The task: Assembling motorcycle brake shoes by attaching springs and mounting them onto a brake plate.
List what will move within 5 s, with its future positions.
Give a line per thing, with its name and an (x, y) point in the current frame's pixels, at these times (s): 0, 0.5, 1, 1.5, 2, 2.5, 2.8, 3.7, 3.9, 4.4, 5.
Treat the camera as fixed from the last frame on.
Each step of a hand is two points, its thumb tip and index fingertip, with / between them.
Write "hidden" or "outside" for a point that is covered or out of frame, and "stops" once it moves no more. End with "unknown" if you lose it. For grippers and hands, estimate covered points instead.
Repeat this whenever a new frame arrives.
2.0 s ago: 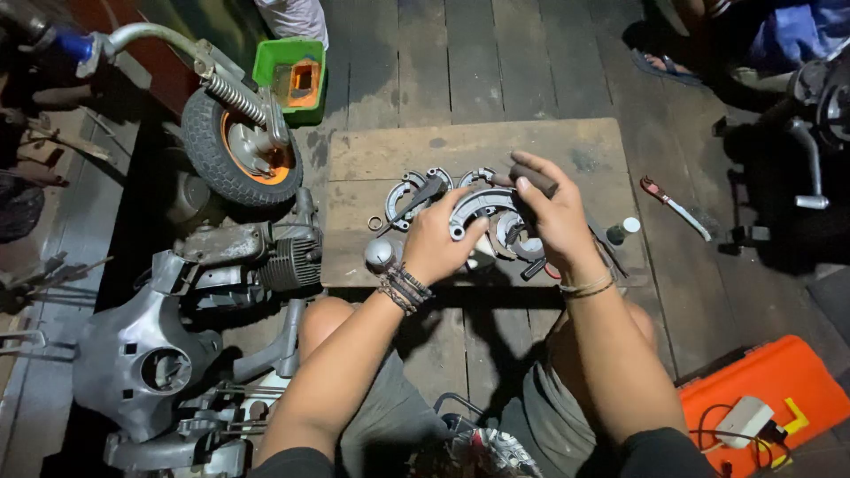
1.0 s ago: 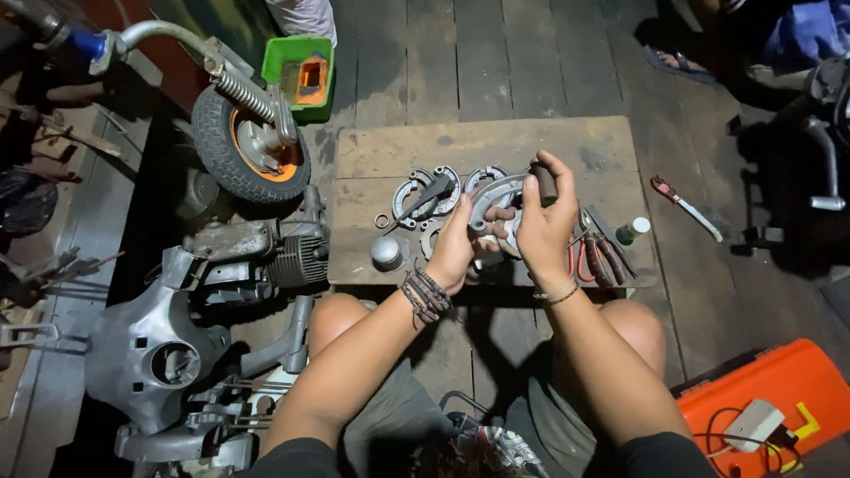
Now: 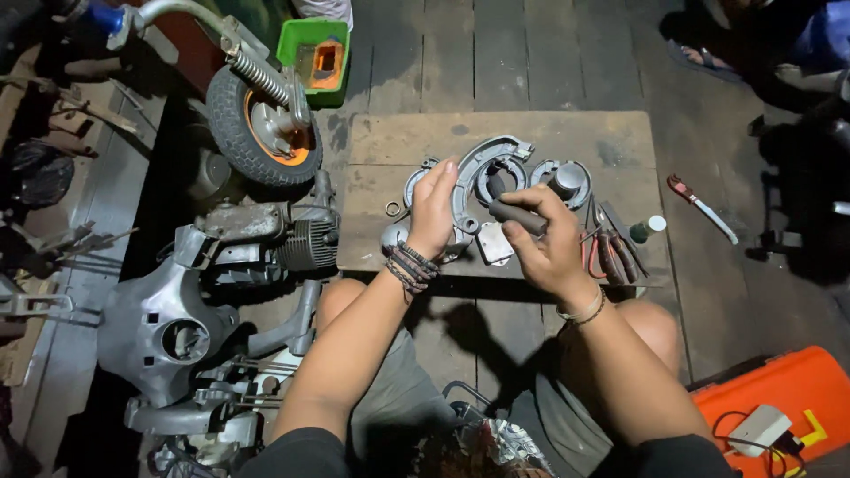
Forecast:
right hand: (506, 221)/(506, 196) (496, 216)/(491, 195) (497, 220)/(490, 208) (497, 215)/(489, 193) (497, 214)/(487, 190) (494, 219)/(485, 208) (503, 212)/(492, 196) (503, 216)/(492, 206) (498, 218)/(489, 206) (517, 198)/(509, 176) (504, 205)/(492, 186)

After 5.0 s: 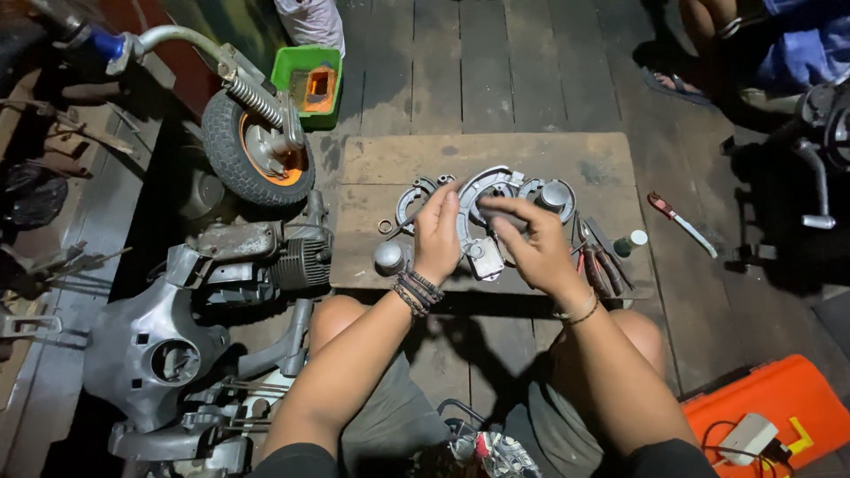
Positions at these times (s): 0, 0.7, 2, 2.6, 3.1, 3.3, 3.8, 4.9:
dark brown cylindrical roll: (503, 219) (502, 229) (501, 231) (501, 235) (500, 234) (505, 225) (514, 235) (516, 239)
right hand: (493, 219)/(481, 201) (489, 226)/(472, 214) (484, 229)/(470, 220) (483, 234)/(473, 229) (483, 231)/(471, 224) (489, 223)/(477, 215) (496, 241)/(487, 237) (495, 247)/(485, 244)

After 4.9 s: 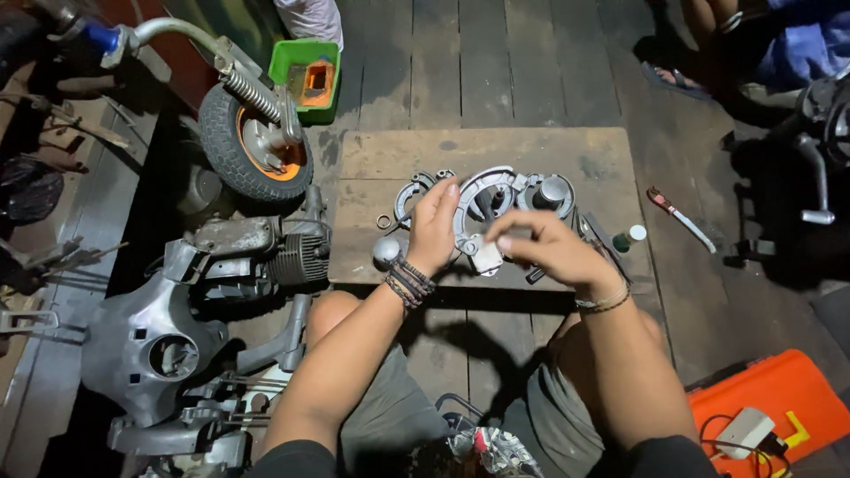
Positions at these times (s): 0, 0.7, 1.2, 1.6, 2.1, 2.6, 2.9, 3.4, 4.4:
dark brown cylindrical roll: (515, 234) (511, 221) (523, 203) (516, 211) (511, 220) (504, 224) (507, 220) (512, 223) (512, 242)
right hand: (494, 241)/(484, 238) (492, 225)/(481, 215) (507, 202)/(497, 187) (498, 207)/(488, 195) (493, 217)/(481, 208) (487, 223)/(473, 211) (490, 219)/(476, 207) (492, 223)/(479, 213) (488, 255)/(474, 251)

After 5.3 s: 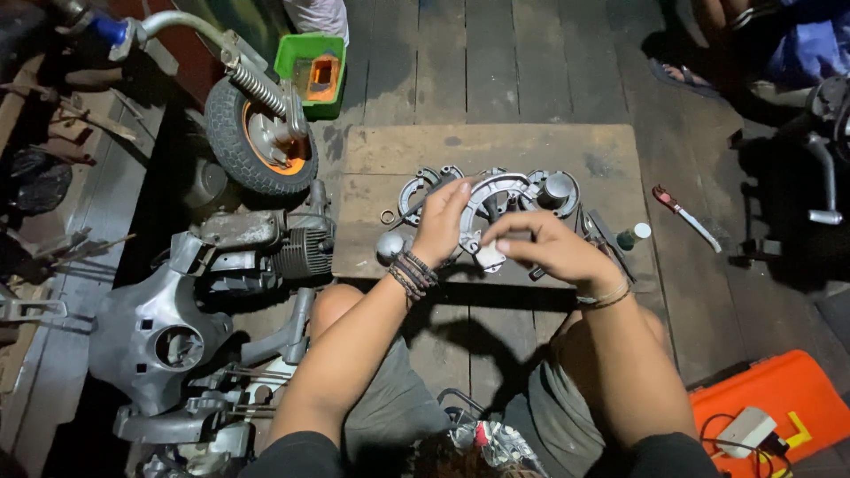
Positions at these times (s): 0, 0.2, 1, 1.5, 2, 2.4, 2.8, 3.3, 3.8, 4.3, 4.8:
dark brown cylindrical roll: (514, 238) (527, 211) (522, 210) (519, 213) (512, 220) (523, 207) (517, 215) (512, 211) (513, 209) (503, 220) (508, 221)
right hand: (492, 241)/(475, 237) (507, 213)/(494, 201) (504, 204)/(493, 191) (500, 213)/(487, 203) (495, 220)/(481, 209) (503, 208)/(493, 191) (498, 216)/(487, 204) (490, 220)/(483, 201) (493, 214)/(487, 197) (484, 224)/(474, 211) (489, 224)/(475, 215)

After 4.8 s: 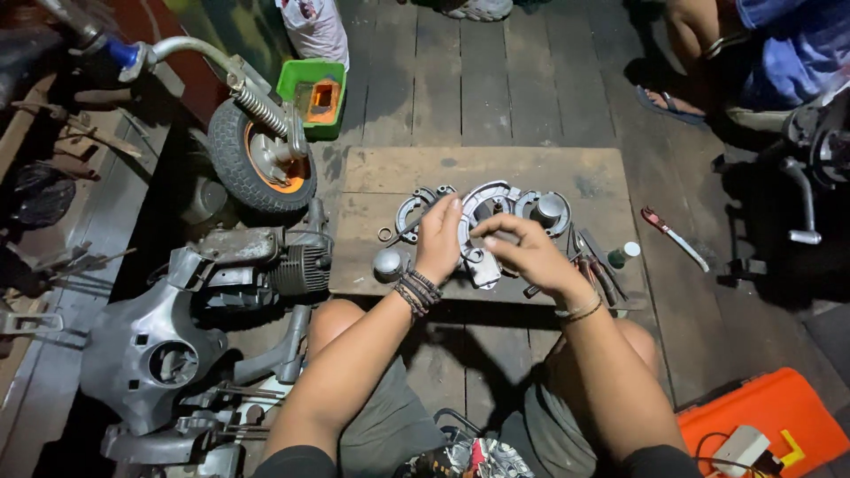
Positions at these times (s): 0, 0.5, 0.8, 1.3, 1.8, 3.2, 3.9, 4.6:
dark brown cylindrical roll: (502, 238) (503, 241) (508, 234) (502, 241) (506, 244) (515, 232) (526, 216) (519, 220)
right hand: (485, 240)/(471, 232) (483, 242)/(468, 234) (487, 238)/(477, 233) (480, 250)/(468, 239) (486, 251)/(473, 248) (500, 226)/(479, 229) (509, 218)/(504, 191) (501, 218)/(493, 197)

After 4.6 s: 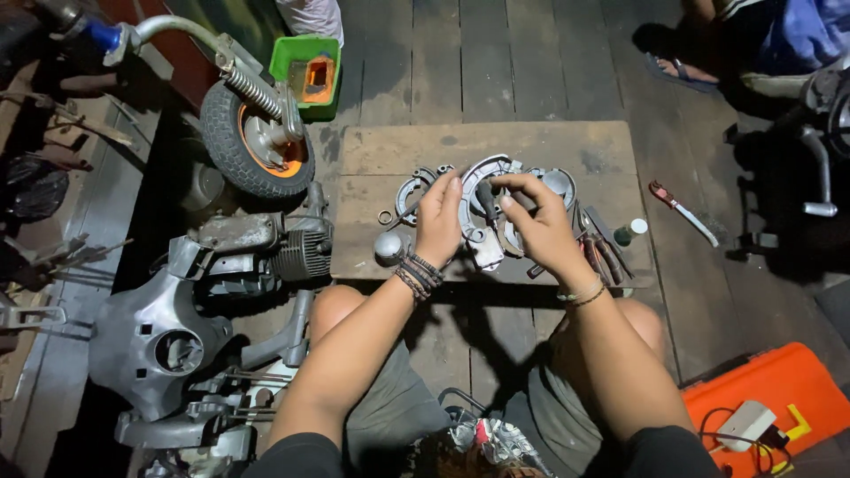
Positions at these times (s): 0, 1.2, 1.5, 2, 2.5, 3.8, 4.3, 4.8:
curved silver brake shoe: (470, 181) (477, 179) (470, 171) (473, 173) (472, 174) (452, 235) (455, 229) hidden
dark brown cylindrical roll: (521, 200) (528, 190) (538, 181) (548, 181) (555, 179) (589, 169) (586, 174) (591, 176)
small dark coil spring: hidden (503, 183) (508, 177) (514, 177) (516, 177) (552, 158) (551, 163) (557, 165)
left hand: (455, 180)/(463, 169) (457, 184)/(468, 174) (448, 182)/(459, 169) (448, 183)/(460, 170) (450, 182)/(462, 167) (439, 219)/(437, 214) (446, 231)/(438, 222) (476, 211)/(458, 198)
right hand: (501, 199)/(492, 177) (501, 193)/(522, 160) (518, 183)/(541, 151) (525, 180)/(546, 152) (528, 183)/(554, 147) (561, 167)/(593, 137) (559, 172)/(591, 144) (563, 174)/(599, 143)

